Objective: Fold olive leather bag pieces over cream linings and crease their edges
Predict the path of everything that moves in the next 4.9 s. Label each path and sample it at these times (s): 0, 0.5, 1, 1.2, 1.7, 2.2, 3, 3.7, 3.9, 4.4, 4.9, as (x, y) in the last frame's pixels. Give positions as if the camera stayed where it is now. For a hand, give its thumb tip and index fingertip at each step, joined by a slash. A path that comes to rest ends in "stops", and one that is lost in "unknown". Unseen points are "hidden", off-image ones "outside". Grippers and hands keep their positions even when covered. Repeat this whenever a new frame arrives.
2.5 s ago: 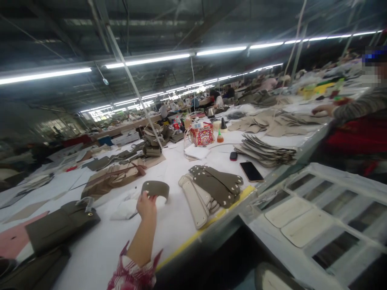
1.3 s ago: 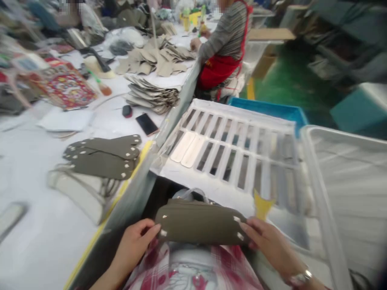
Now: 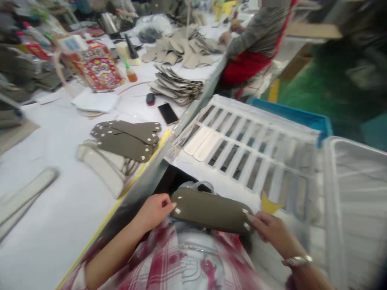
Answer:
left hand: (175, 204)/(168, 210) (240, 235)/(247, 205) (247, 236)/(251, 210) (249, 236)/(253, 210) (249, 240)/(249, 206) (174, 204)/(167, 206) (173, 198)/(167, 203) (172, 199)/(171, 191) (173, 199)/(176, 186) (175, 200)/(179, 190) (174, 199)/(180, 190)
right hand: (247, 215)/(255, 229) (254, 217)/(259, 228) (256, 219)/(260, 230) (255, 218)/(260, 228) (253, 215)/(261, 226) (190, 222)/(192, 194) (181, 213)/(182, 190) (179, 216)/(179, 195) (182, 217)/(183, 192) (181, 215)/(181, 193) (178, 216)/(179, 192)

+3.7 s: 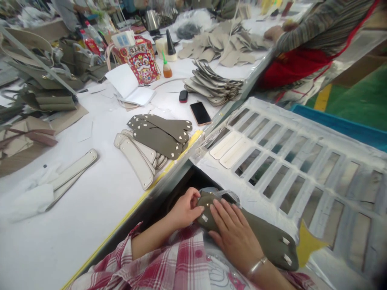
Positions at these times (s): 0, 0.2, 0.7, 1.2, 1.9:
left hand: (202, 206)/(201, 197) (203, 207)/(207, 194) (205, 208)/(210, 198) (205, 207)/(210, 199) (263, 263)/(259, 222)
right hand: (208, 228)/(210, 204) (211, 230)/(214, 202) (210, 227)/(212, 202) (207, 227)/(209, 200) (263, 220)/(265, 229)

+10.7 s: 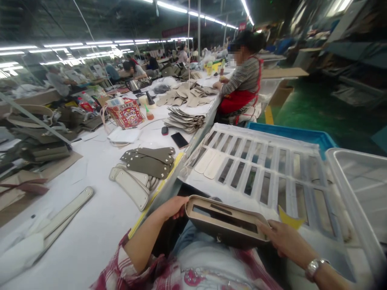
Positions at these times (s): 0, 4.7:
cream base insert with fabric lining: (204, 161) (230, 135)
left hand: (188, 197)/(186, 212) (213, 131)/(213, 136)
right hand: (262, 232)/(259, 230) (240, 164)/(245, 149)

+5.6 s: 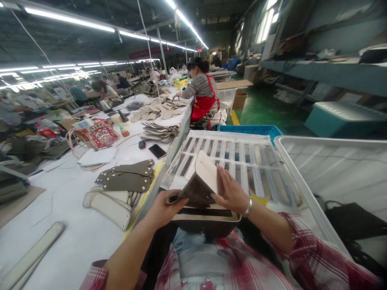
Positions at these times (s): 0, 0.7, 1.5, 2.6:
olive leather bag body: (207, 221) (207, 222) (197, 220) (205, 217)
cream base insert with fabric lining: (206, 176) (201, 181) (196, 207) (208, 209)
left hand: (187, 199)/(186, 203) (185, 206)/(183, 205) (171, 211)/(167, 201) (205, 213)/(201, 213)
right hand: (212, 193)/(218, 165) (212, 200)/(212, 168) (208, 218)/(196, 200) (227, 196)/(220, 190)

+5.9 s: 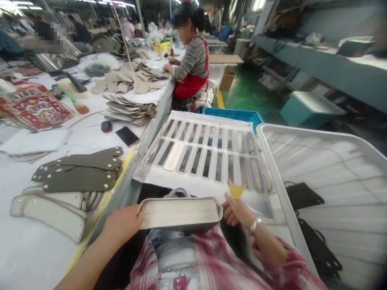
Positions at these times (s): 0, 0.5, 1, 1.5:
left hand: (140, 213)/(136, 219) (139, 205)/(135, 221) (138, 211)/(135, 220) (139, 203)/(135, 225)

